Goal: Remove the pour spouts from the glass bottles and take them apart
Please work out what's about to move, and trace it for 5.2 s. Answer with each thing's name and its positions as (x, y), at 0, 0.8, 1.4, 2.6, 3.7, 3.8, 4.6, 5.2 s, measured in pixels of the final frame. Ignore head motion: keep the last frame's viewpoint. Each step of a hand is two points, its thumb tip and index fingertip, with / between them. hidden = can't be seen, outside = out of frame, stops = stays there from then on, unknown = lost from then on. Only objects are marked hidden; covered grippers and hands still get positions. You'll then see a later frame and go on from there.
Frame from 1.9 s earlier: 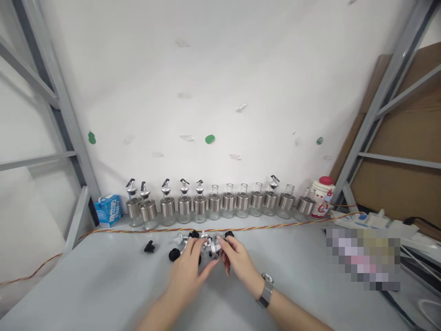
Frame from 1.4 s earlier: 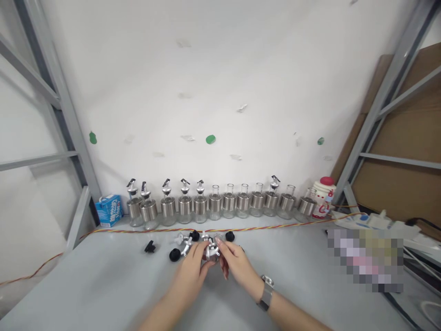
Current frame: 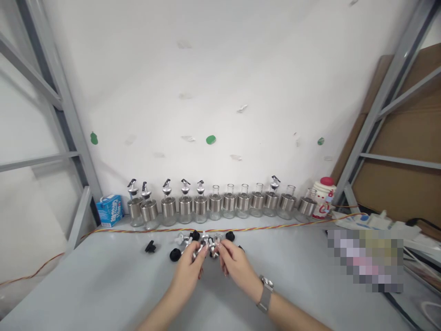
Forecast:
silver pour spout: (205, 247) (201, 249) (200, 252) (200, 256) (207, 254) (208, 255) (211, 261) (210, 259)
left hand: (208, 248)/(205, 253) (208, 249)/(205, 252) (206, 252)/(203, 247) (210, 250)/(205, 259) (205, 247)/(212, 253) (210, 252)/(213, 247) (209, 277)/(213, 244) (206, 266)/(213, 249)
right hand: (218, 245)/(216, 255) (215, 261)/(211, 257) (216, 259)/(212, 256) (217, 262)/(214, 261) (212, 270)/(209, 253) (213, 268)/(210, 254) (217, 264)/(214, 263) (216, 263)/(213, 259)

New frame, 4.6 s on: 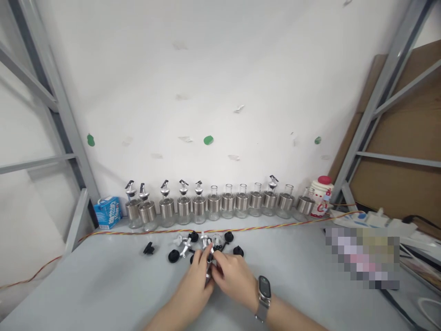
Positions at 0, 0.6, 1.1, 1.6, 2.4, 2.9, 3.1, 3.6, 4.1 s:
silver pour spout: (209, 261) (209, 259) (211, 258) (208, 258) (208, 256) (200, 258) (203, 259) (205, 259) (210, 263)
left hand: (207, 277)/(212, 244) (205, 267)/(211, 249) (200, 268)/(209, 261) (202, 266)/(208, 258) (202, 267)/(204, 261) (206, 256)/(200, 267) (205, 258)/(203, 266) (202, 263)/(204, 259) (213, 271)/(217, 261)
right hand: (216, 265)/(213, 263) (215, 263)/(211, 259) (214, 265)/(208, 250) (214, 264)/(205, 246) (213, 263)/(207, 246) (220, 250)/(213, 239) (220, 244)/(215, 243) (215, 253)/(212, 249) (215, 252)/(216, 262)

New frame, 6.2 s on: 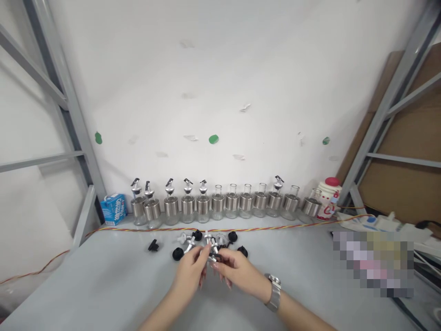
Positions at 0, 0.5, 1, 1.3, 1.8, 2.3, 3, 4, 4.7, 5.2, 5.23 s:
silver pour spout: (212, 255) (176, 234) (195, 247) (207, 252) (203, 255) (210, 252) (216, 260) (213, 274) (214, 276) (202, 258) (201, 257)
left hand: (211, 244)/(211, 259) (178, 224)/(183, 239) (198, 233)/(199, 243) (209, 246)/(207, 249) (215, 252)/(205, 256) (199, 239)/(203, 248) (221, 264)/(222, 256) (223, 284)/(216, 296) (219, 284)/(221, 289) (218, 258)/(211, 260) (218, 256)/(211, 258)
right hand: (212, 264)/(217, 269) (220, 252)/(224, 265) (228, 240)/(229, 249) (216, 263)/(214, 258) (218, 267)/(217, 264) (213, 259)/(215, 252) (222, 252)/(219, 252) (212, 268)/(212, 261) (218, 261)/(218, 265) (232, 239)/(232, 245) (231, 240)/(231, 246)

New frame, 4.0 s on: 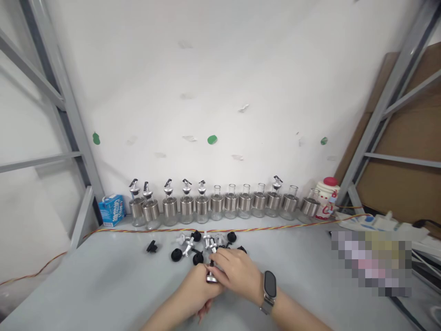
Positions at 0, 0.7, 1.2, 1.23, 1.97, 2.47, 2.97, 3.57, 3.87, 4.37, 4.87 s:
silver pour spout: (212, 275) (213, 277) (201, 259) (200, 258) hidden hidden hidden hidden hidden hidden hidden
glass bottle with steel sleeve: (273, 202) (273, 202) (273, 202) (273, 202) (273, 202) (269, 205) (262, 210) (210, 249) (214, 250) (225, 267) (218, 257)
silver pour spout with black lever: (277, 182) (277, 182) (277, 182) (277, 182) (277, 182) (283, 183) (292, 186) (232, 218) (243, 226) (251, 228) (242, 227)
left hand: (222, 285)/(215, 297) (218, 285)/(220, 290) (217, 259)/(210, 261) (217, 257)/(210, 258) (207, 249)/(189, 229) (202, 242)/(202, 256) (205, 242)/(207, 241) (211, 259)/(203, 239) (204, 264)/(204, 240) (233, 287)/(226, 262) (216, 272)/(211, 248)
right hand: (211, 269)/(210, 262) (217, 262)/(216, 266) (230, 240)/(231, 246) (230, 240)/(230, 246) (265, 200)/(267, 192) unknown

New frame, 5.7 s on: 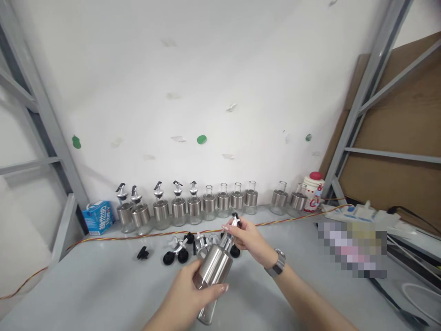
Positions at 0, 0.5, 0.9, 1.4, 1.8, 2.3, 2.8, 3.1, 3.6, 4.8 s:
glass bottle with steel sleeve: (215, 268) (212, 276) (215, 271) (209, 274) (209, 273) (193, 246) (193, 241) (209, 258) (269, 200) (264, 200)
silver pour spout with black lever: (234, 222) (238, 228) (235, 229) (237, 226) (241, 228) (214, 247) (211, 245) hidden hidden (201, 248)
left hand: (226, 285)/(219, 269) (204, 270)/(219, 290) (223, 277)/(222, 280) (200, 267)/(219, 285) (199, 267)/(217, 284) (190, 249)/(201, 244) (193, 243)/(203, 240) (215, 266)/(211, 248) (195, 244)/(195, 234) (193, 243)/(195, 235)
right hand: (226, 227)/(230, 229) (236, 236)/(230, 228) (223, 227)/(231, 235) (230, 232)/(232, 228) (233, 236)/(233, 228) (214, 255)/(210, 244) (216, 238)/(208, 237) (206, 256)/(208, 243) (261, 198)/(273, 197) (212, 236)/(207, 248)

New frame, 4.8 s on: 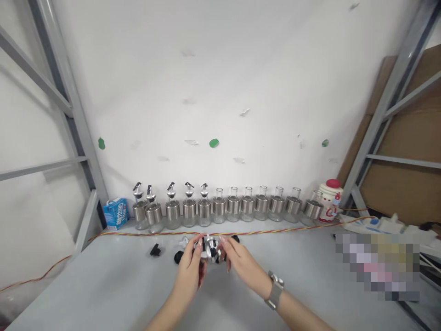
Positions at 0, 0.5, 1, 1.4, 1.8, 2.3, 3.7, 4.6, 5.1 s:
silver pour spout with black lever: (213, 248) (218, 256) (216, 263) (219, 263) (222, 264) (219, 262) (223, 260) (221, 262) (213, 258)
left hand: (205, 243)/(206, 236) (219, 262)/(217, 268) (216, 251)/(217, 270) (218, 256)/(218, 269) (219, 267)/(216, 274) (216, 247)/(214, 280) (220, 257)/(220, 270) (219, 261)/(219, 270) (207, 249)/(199, 272)
right hand: (223, 238)/(217, 249) (220, 241)/(219, 258) (215, 250)/(219, 269) (219, 248)/(223, 265) (219, 250)/(225, 267) (226, 254)/(225, 269) unknown

